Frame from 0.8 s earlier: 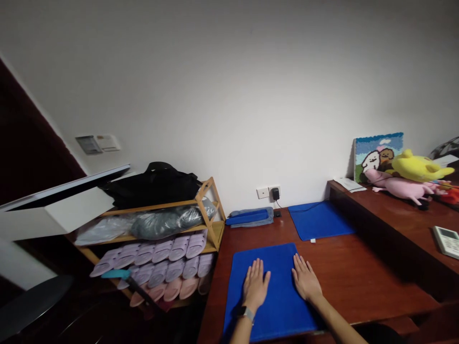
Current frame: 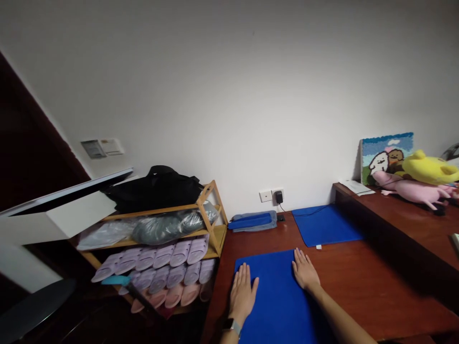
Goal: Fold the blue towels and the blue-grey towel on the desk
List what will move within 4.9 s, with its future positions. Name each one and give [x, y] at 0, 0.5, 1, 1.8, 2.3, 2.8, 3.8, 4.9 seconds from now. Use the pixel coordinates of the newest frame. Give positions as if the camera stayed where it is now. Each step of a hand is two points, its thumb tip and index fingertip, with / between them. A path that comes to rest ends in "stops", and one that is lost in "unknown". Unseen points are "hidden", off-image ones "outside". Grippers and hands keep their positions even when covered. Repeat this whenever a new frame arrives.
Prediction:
blue towel: [276, 298] [276, 298] [276, 298] [276, 298] [276, 298] [276, 298] [276, 298] [258, 306]
blue towel: [326, 225] [326, 225] [326, 225] [326, 225] [327, 231] [350, 276] [364, 307] [364, 307]
left hand: [258, 277]/[250, 264] [277, 263]/[271, 252] [261, 262]/[256, 251] [246, 281]/[242, 267] [233, 283]/[232, 269] [268, 324]/[264, 322] [313, 303]/[310, 297] outside/[210, 340]
right hand: [294, 261]/[295, 250] [294, 261]/[295, 250] [294, 261]/[295, 250] [300, 251]/[296, 242] [320, 257]/[319, 246] [324, 317]/[321, 308] outside [326, 335]/[306, 326]

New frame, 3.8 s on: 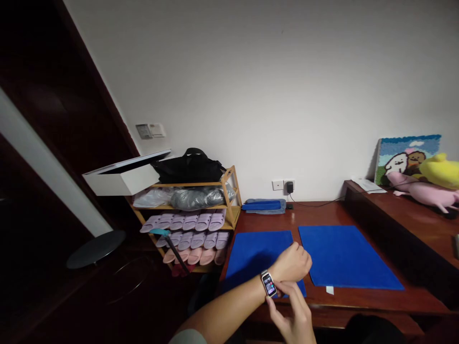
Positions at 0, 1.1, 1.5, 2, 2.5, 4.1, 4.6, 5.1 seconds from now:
blue towel: [263, 259] [264, 262] [293, 286] [340, 256] [342, 221] [335, 227] [331, 215] [332, 216]
left hand: [308, 264]/[306, 261] [213, 285]/[226, 278] [233, 260]/[236, 251] [293, 215]/[291, 217] [316, 235]/[318, 239] [244, 248]/[245, 241] unknown
right hand: [272, 298]/[273, 286] [315, 287]/[300, 279] [371, 269]/[352, 251] [390, 217]/[379, 218] [395, 233]/[388, 231] [320, 237]/[321, 228] [314, 214]/[313, 211] [276, 205]/[273, 201]

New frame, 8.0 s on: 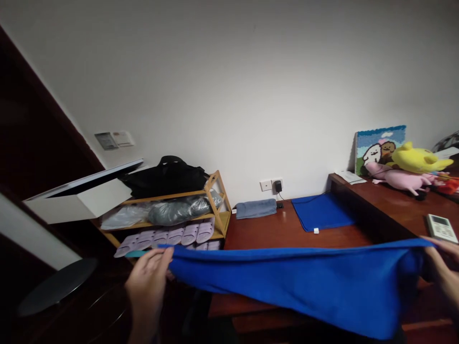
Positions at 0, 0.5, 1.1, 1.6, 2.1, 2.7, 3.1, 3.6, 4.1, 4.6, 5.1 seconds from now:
blue towel: [308, 280] [319, 253] [296, 274] [296, 263] [293, 273] [298, 271] stops
left hand: [173, 248]/[166, 250] [197, 242]/[194, 242] [215, 237]/[217, 235] [237, 276]/[235, 264] [230, 291]/[228, 280] [243, 252]/[240, 242] [244, 253]/[240, 242] [240, 251]/[239, 241] [240, 254]/[237, 244] [238, 253]/[235, 244] [237, 253]/[233, 244]

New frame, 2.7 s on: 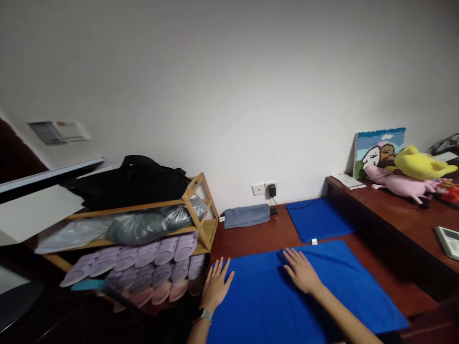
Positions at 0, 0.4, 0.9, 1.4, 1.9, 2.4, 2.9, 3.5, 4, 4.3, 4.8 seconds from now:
left hand: [232, 273]/[229, 259] [232, 273]/[228, 259] [228, 271]/[227, 258] [228, 275]/[225, 261] [226, 275]/[223, 261] [225, 275]/[220, 262] [224, 274]/[221, 261] stops
right hand: [287, 267]/[285, 253] [317, 259]/[315, 247] [332, 250]/[329, 240] [277, 268]/[277, 253] [342, 253]/[341, 244] [257, 266]/[259, 251] [325, 257]/[326, 246] [299, 257]/[298, 245] [305, 263]/[304, 249] [337, 251]/[337, 241] [327, 251]/[327, 240]

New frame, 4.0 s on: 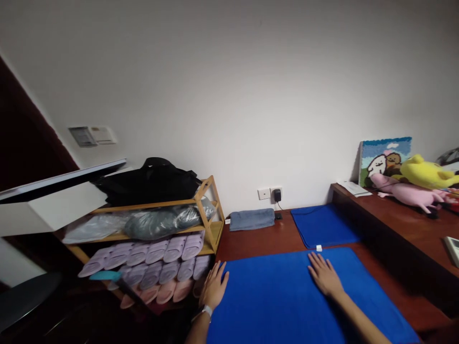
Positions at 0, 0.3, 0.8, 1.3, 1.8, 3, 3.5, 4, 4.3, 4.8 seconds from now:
left hand: [226, 273]/[225, 263] [226, 273]/[225, 262] [226, 274]/[225, 263] [226, 273]/[225, 263] [224, 270]/[225, 261] [234, 309]/[233, 288] [234, 309]/[233, 288] [232, 307]/[231, 288] [232, 280]/[231, 267] [234, 274]/[232, 261]
right hand: [310, 268]/[309, 255] [342, 258]/[343, 248] [332, 258]/[333, 247] [310, 266]/[310, 254] [335, 260]/[335, 249] [363, 285]/[359, 267] [283, 307]/[285, 284] [370, 290]/[361, 269] [288, 272]/[288, 256] [326, 262]/[326, 250]

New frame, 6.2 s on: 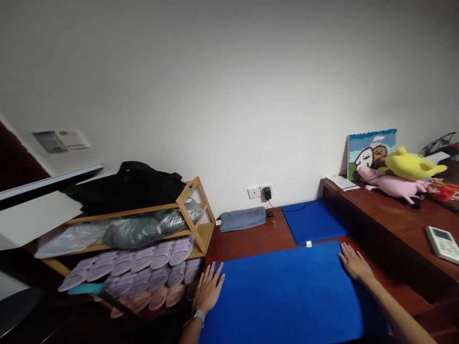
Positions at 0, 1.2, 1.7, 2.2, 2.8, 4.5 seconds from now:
blue towel: [288, 296] [288, 296] [288, 296] [288, 296] [288, 296] [279, 295]
right hand: [340, 254]/[336, 245] [337, 251]/[337, 242] [259, 269]/[261, 254] [328, 256]/[329, 245] [283, 259]/[282, 247] [333, 239]/[333, 241]

